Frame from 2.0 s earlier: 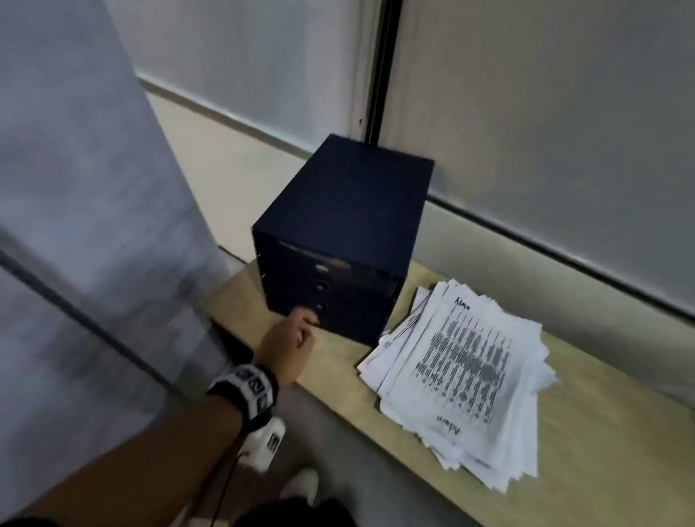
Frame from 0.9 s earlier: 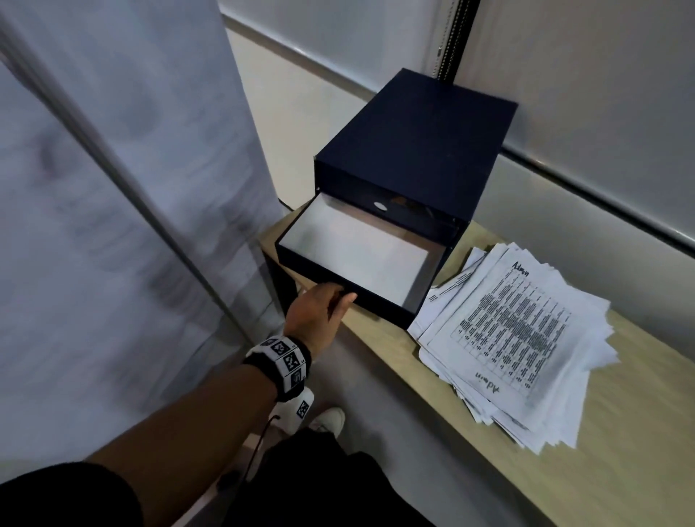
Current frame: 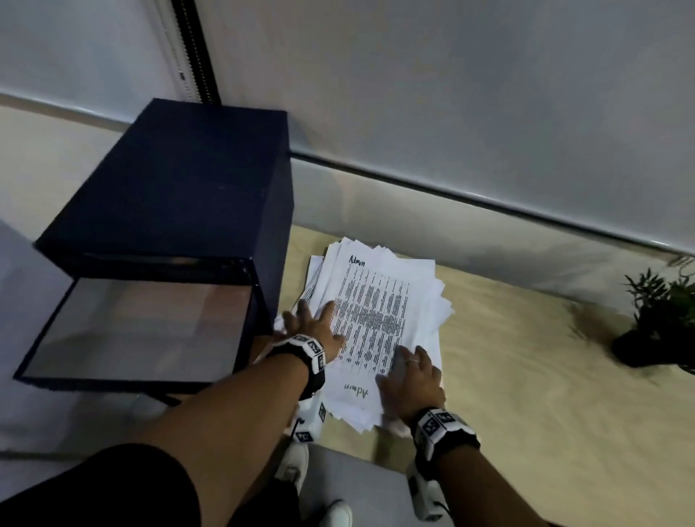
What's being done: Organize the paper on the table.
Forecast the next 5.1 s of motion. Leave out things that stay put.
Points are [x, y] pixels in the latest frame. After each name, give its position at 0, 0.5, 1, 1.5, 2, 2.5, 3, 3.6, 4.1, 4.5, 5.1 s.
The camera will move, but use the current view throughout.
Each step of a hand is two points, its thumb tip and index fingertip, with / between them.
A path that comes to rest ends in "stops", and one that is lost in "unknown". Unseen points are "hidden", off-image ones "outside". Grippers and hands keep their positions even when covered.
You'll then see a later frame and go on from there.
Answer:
stack of printed white papers: [369, 324] [407, 346] [387, 340] [376, 300] [377, 303] [376, 302] [380, 333] [388, 341] [425, 260] [419, 291] [414, 273]
left hand: [343, 337]/[331, 301] [359, 333]/[349, 315] [339, 301]/[344, 295] [317, 256]/[330, 242] [319, 265]/[324, 257] [316, 265]/[321, 258] [327, 316]/[323, 311] [353, 309]/[336, 308] [382, 242]/[374, 234] [394, 272]/[381, 253] [373, 249]/[361, 256]
right hand: [378, 377]/[399, 346] [429, 386]/[456, 374] [443, 361]/[443, 370] [413, 352]/[456, 346] [425, 362]/[449, 363] [428, 359]/[452, 356] [577, 278]/[594, 291] [425, 350]/[445, 331] [471, 262]/[484, 253] [451, 278]/[465, 271] [432, 323]/[464, 323]

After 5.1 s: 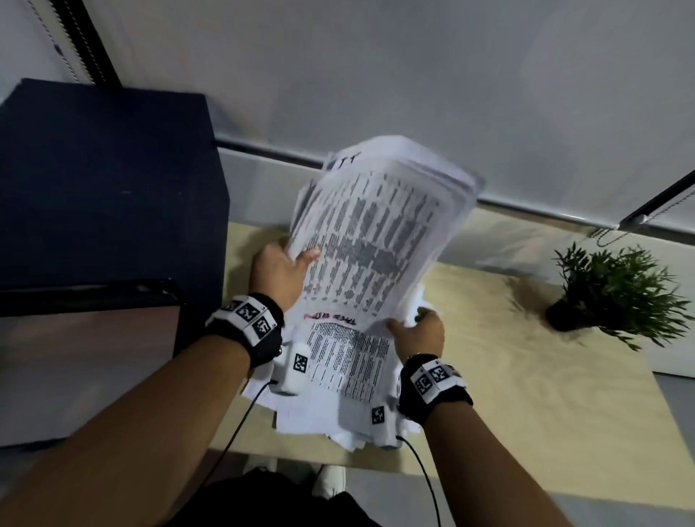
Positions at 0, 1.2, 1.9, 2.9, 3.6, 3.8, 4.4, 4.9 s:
stack of printed white papers: [364, 266] [314, 238] [317, 239] [340, 328] [342, 331] [338, 314] [366, 279] [336, 235]
left hand: [317, 249]/[305, 257] [272, 226]/[258, 225] [276, 224]/[260, 234] [303, 311]/[282, 308] [301, 315]/[282, 302] [299, 299]/[294, 284] [331, 270]/[324, 267] [290, 210]/[281, 210]
right hand: [384, 316]/[415, 312] [352, 346]/[373, 346] [380, 346]/[394, 350] [493, 285]/[508, 286] [381, 347]/[388, 338] [370, 327]/[416, 312] [386, 310]/[422, 300] [343, 350]/[405, 330]

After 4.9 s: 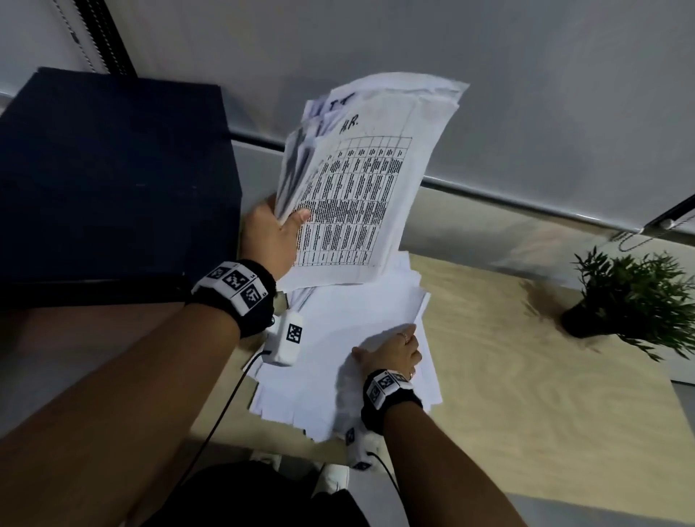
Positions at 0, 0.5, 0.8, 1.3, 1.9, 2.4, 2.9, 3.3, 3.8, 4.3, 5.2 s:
stack of printed white papers: [350, 234] [343, 247] [343, 321] [354, 340] [331, 287] [334, 293] [359, 332] [364, 340] [354, 334] [394, 264] [381, 288]
left hand: [304, 207]/[295, 207] [304, 230]/[290, 234] [317, 302]/[285, 300] [297, 284]/[288, 298] [274, 248]/[279, 227] [287, 260]/[279, 244] [310, 310]/[301, 294] [310, 295]/[303, 312] [320, 304]/[301, 291] [335, 232]/[324, 218] [356, 231]/[326, 200]
right hand: [353, 349]/[416, 331] [399, 335]/[419, 332] [499, 277]/[515, 274] [414, 334]/[422, 315] [365, 351]/[408, 333] [420, 332]/[427, 332] [543, 271]/[562, 283] [419, 349]/[433, 333] [386, 349]/[410, 322] [446, 267]/[459, 260] [425, 273]/[438, 262]

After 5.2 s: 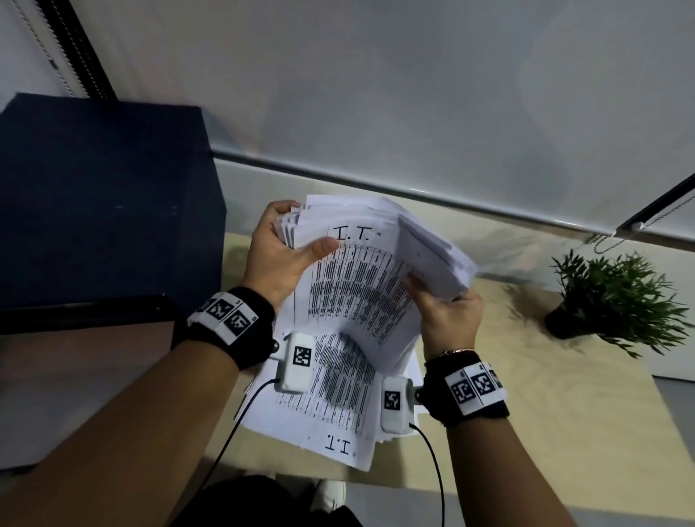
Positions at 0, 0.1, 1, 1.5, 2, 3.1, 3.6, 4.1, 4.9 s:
stack of printed white papers: [364, 299] [365, 294] [334, 240] [331, 237] [333, 327] [350, 353] [354, 317] [376, 279] [379, 273]
left hand: [337, 244]/[307, 215] [346, 263]/[318, 246] [291, 231]/[279, 231] [293, 228]/[275, 239] [300, 309]/[266, 306] [307, 313]/[280, 326] [307, 302]/[305, 281] [336, 266]/[316, 234] [331, 266]/[320, 275]
right hand: [406, 282]/[419, 271] [393, 294]/[405, 291] [345, 365]/[385, 347] [374, 364]/[399, 347] [420, 374]/[441, 359] [379, 353]/[396, 344] [373, 340]/[401, 322] [413, 277]/[430, 264] [394, 320]/[423, 312]

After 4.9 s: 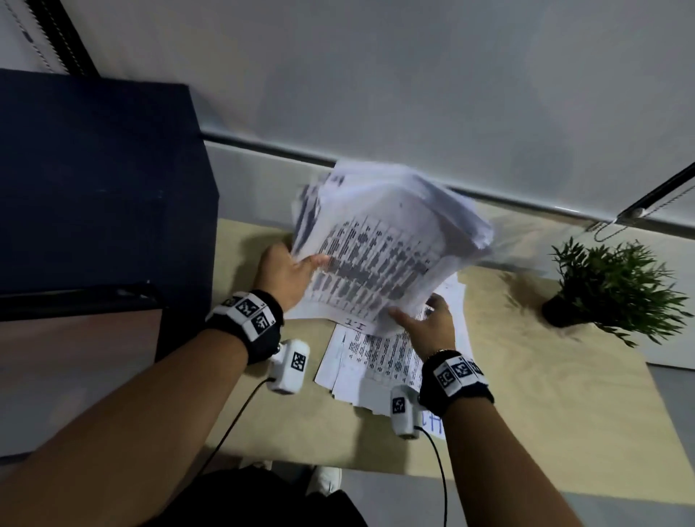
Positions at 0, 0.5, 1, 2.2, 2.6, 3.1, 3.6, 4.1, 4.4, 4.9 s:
stack of printed white papers: [375, 261] [320, 306] [311, 325] [347, 343] [362, 308] [380, 268] [385, 252] [383, 255] [381, 254] [380, 250]
left hand: [325, 254]/[313, 262] [283, 287]/[246, 281] [271, 308]/[238, 304] [323, 315]/[292, 306] [323, 295]/[324, 269] [347, 257]/[328, 237] [332, 191]/[322, 172] [330, 179]/[334, 179] [322, 180]/[338, 171] [326, 174]/[332, 164]
right hand: [389, 308]/[419, 300] [403, 346]/[451, 326] [403, 334]/[415, 340] [383, 340]/[404, 327] [404, 308]/[419, 298] [414, 264]/[437, 246] [462, 213]/[463, 209] [465, 213]/[464, 206] [464, 216]/[464, 209] [458, 215]/[471, 206]

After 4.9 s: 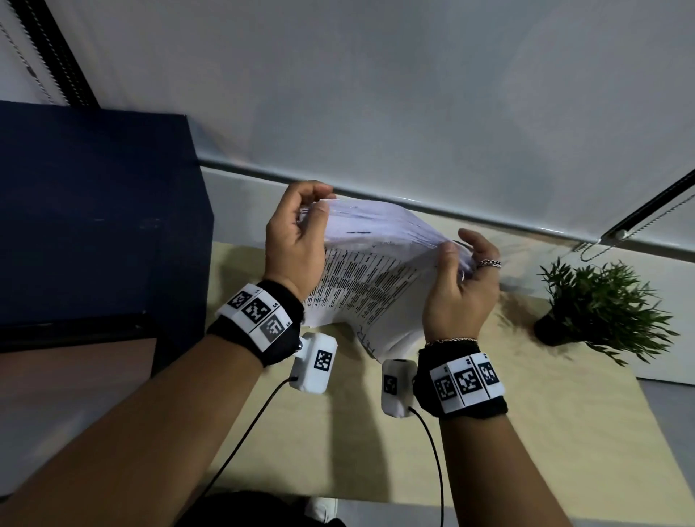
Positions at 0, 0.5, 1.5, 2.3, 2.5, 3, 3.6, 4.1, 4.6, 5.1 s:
stack of printed white papers: [374, 277] [369, 277] [378, 288] [373, 290] [371, 289] [370, 293] [371, 294] [372, 293] [371, 284] [371, 295]
left hand: [320, 204]/[326, 195] [310, 194]/[320, 194] [348, 234]/[318, 209] [317, 199]/[324, 199] [343, 234]/[325, 204] [346, 281]/[331, 245] [338, 272]/[333, 248] [337, 270]/[321, 237] [335, 261]/[328, 229] [337, 284]/[334, 248]
right hand: [448, 243]/[460, 234] [450, 244]/[452, 239] [443, 250]/[470, 242] [463, 255]/[478, 243] [422, 273]/[453, 253] [466, 246]/[474, 242] [431, 268]/[461, 257] [466, 252]/[468, 249] [430, 275]/[445, 271] [412, 281]/[439, 260]

